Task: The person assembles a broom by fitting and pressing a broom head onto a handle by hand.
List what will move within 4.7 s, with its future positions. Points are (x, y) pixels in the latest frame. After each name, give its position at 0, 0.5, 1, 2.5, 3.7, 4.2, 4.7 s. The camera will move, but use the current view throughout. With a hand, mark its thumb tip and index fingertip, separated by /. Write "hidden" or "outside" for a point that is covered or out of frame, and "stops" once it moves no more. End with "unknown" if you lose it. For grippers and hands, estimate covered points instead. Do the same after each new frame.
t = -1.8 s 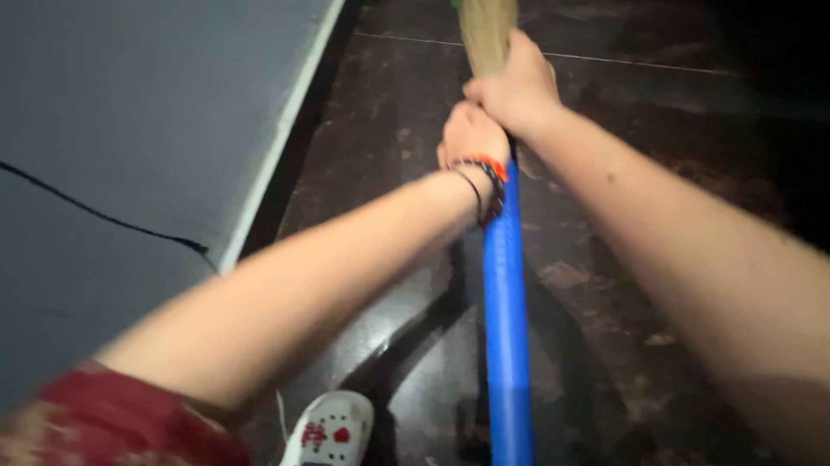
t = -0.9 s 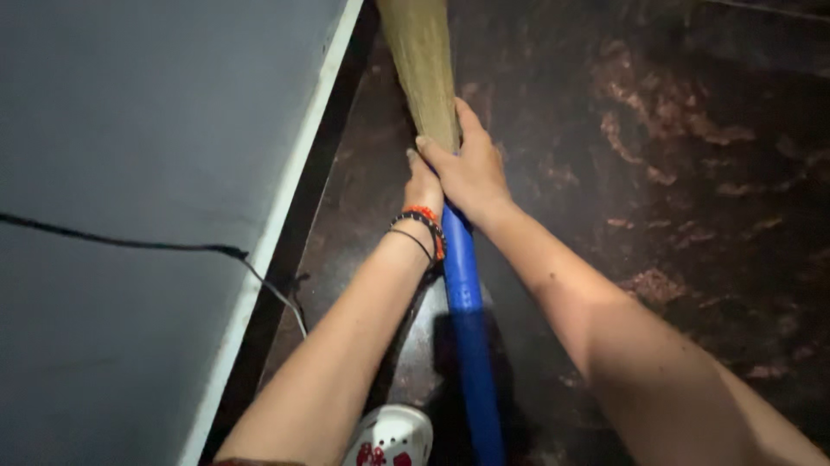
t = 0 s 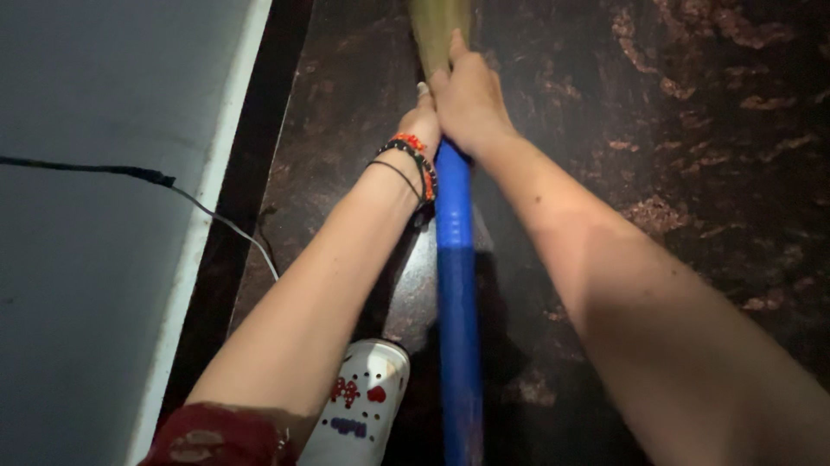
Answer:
grass broom with blue handle: (451, 140) (525, 145) (538, 147) (453, 135) (477, 128) (454, 96) (466, 36)
left hand: (425, 85)/(460, 106) (506, 80)/(542, 130) (536, 100)/(563, 137) (425, 68)/(454, 79) (457, 50)/(484, 74) (421, 13)/(450, 35) outside
right hand: (440, 72)/(462, 28) (523, 74)/(538, 48) (522, 94)/(566, 36) (444, 59)/(453, 19) (485, 52)/(501, 13) (439, 39)/(468, 44) outside/(439, 18)

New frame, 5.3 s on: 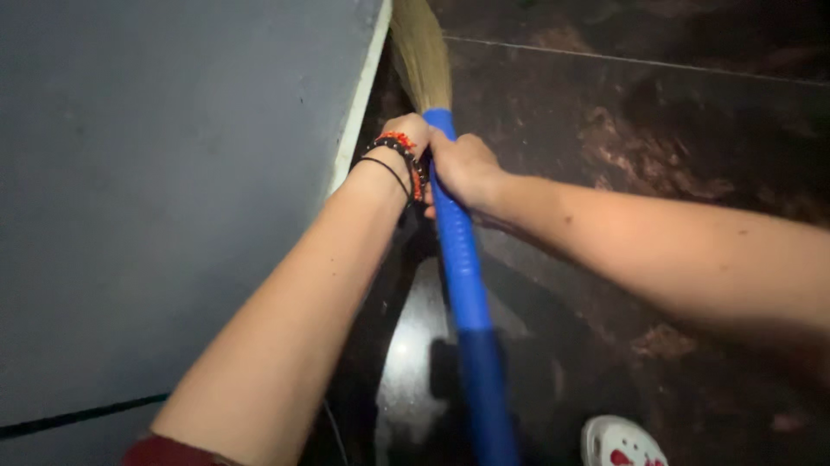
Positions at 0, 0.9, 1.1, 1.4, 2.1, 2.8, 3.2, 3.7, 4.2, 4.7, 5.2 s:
grass broom with blue handle: (445, 175) (456, 176) (485, 173) (517, 177) (526, 164) (484, 159) (493, 156) (487, 146) (518, 133) (525, 130) (512, 127)
left hand: (424, 130)/(435, 141) (446, 124)/(453, 134) (466, 128)/(472, 139) (496, 141)/(499, 151) (527, 123)/(528, 133) (479, 125)/(477, 134) (491, 122)/(486, 131) (487, 120)/(480, 129) (497, 115)/(474, 110) (501, 105)/(486, 114) (500, 103)/(487, 102)
right hand: (432, 127)/(428, 170) (451, 142)/(459, 160) (478, 140)/(482, 150) (513, 156)/(520, 156) (520, 138)/(535, 144) (478, 130)/(484, 107) (472, 136)/(506, 108) (481, 121)/(497, 98) (511, 105)/(527, 81) (521, 108)/(548, 85) (508, 98)/(517, 83)

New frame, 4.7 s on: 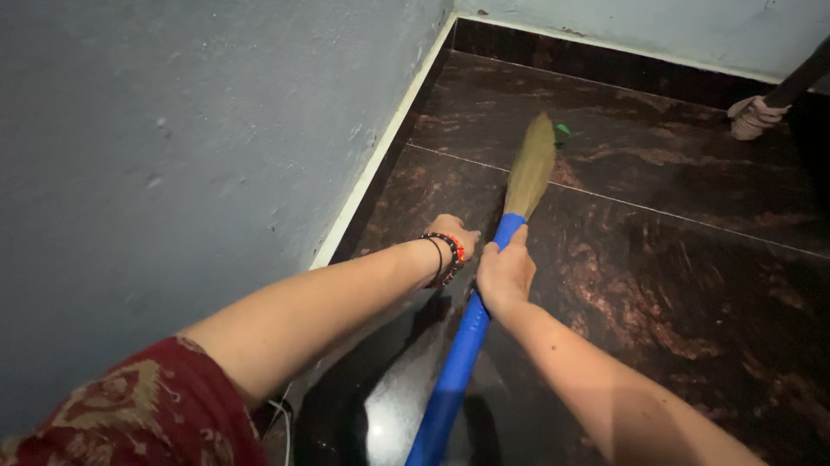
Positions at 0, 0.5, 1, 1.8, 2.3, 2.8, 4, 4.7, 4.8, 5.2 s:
grass broom with blue handle: (497, 265) (482, 263) (498, 263) (464, 282) (467, 293) (505, 287) (484, 241) (484, 259) (474, 259) (475, 272)
green plastic scrap: (563, 132) (563, 132) (556, 129) (500, 122) (500, 122) (563, 133) (479, 84) (530, 93) (511, 102) (511, 102)
left hand: (478, 235)/(465, 238) (478, 232)/(467, 227) (477, 232)/(471, 227) (482, 235)/(466, 241) (474, 243)/(468, 253) (479, 242)/(479, 249) (450, 220)/(454, 233) (444, 217)/(446, 228) (446, 220)/(450, 232) (444, 222)/(447, 236)
right hand: (494, 245)/(524, 225) (478, 238)/(492, 222) (492, 249)/(526, 231) (462, 264)/(484, 257) (460, 266)/(475, 272) (503, 250)/(518, 265) (475, 207)/(486, 209) (482, 227)/(506, 219) (468, 227)/(489, 220) (468, 237)/(488, 236)

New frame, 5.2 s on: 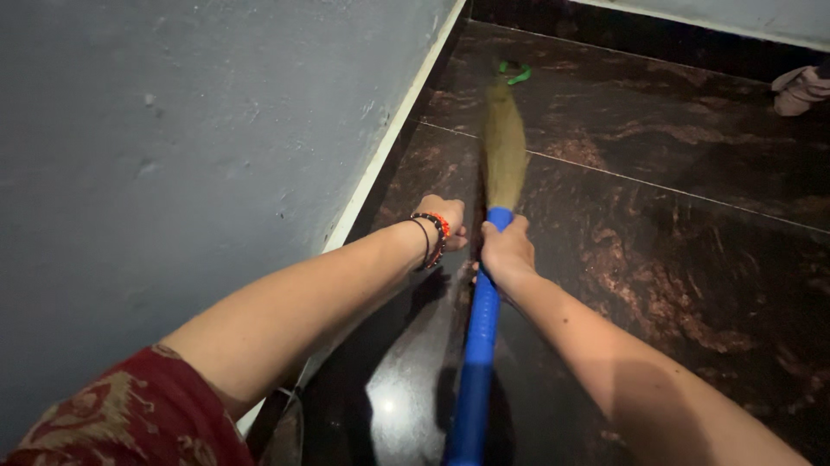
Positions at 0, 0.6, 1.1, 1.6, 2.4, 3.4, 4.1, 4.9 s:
grass broom with blue handle: (492, 259) (483, 261) (496, 262) (491, 262) (516, 245) (500, 190) (507, 167) (521, 163)
left hand: (458, 206)/(461, 221) (468, 210)/(469, 221) (479, 201)/(481, 214) (487, 210)/(492, 217) (489, 163)/(482, 179) (477, 143)/(476, 147) (515, 89)/(506, 106) (506, 78)/(497, 93)
right hand: (484, 222)/(505, 221) (472, 226)/(490, 231) (491, 225)/(495, 240) (491, 221)/(480, 234) (501, 221)/(509, 232) (485, 163)/(504, 169) (506, 142)/(505, 143) (508, 134)/(518, 131)

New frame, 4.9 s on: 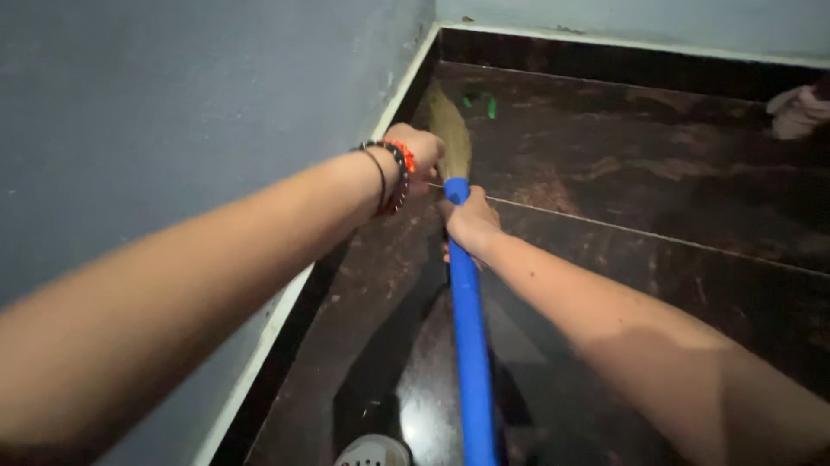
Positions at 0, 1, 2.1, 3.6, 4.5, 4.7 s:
grass broom with blue handle: (462, 233) (467, 199) (462, 204) (458, 202) (472, 216) (462, 216)
green plastic scrap: (481, 104) (490, 80) (474, 56) (487, 48) stops
left hand: (439, 150)/(435, 161) (418, 140)/(424, 153) stops
right hand: (443, 207)/(460, 198) (452, 184)/(479, 161) (446, 192)/(481, 165) (445, 184)/(466, 159) (462, 204)/(496, 175) (452, 203)/(475, 173)

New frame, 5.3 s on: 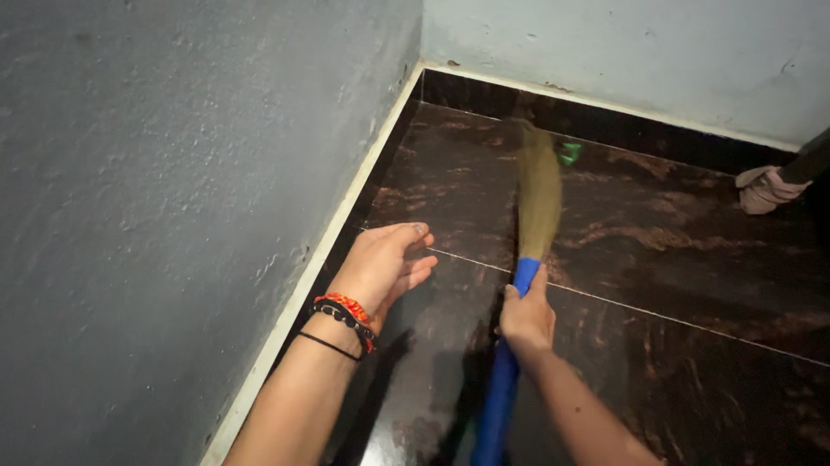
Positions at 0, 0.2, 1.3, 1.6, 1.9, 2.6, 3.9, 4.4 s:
grass broom with blue handle: (516, 308) (514, 307) (545, 313) (533, 314) (562, 320) (573, 310) (573, 321) (498, 298)
green plastic scrap: (569, 153) (591, 163) (647, 181) (647, 183) (647, 183) (720, 216) (733, 235) (733, 230)
left hand: (418, 227)/(430, 231) (420, 228)/(430, 232) (422, 238)/(433, 244) (424, 240)/(435, 245) (419, 241)/(428, 248) (409, 237)/(427, 244) (446, 251)/(457, 257) (449, 268)/(460, 268)
right hand: (509, 287)/(546, 263) (507, 290)/(549, 268) (541, 293)/(584, 276) (529, 296)/(568, 272) (559, 298)/(598, 277) (580, 286)/(628, 279) (586, 293)/(629, 290) (511, 278)/(550, 265)

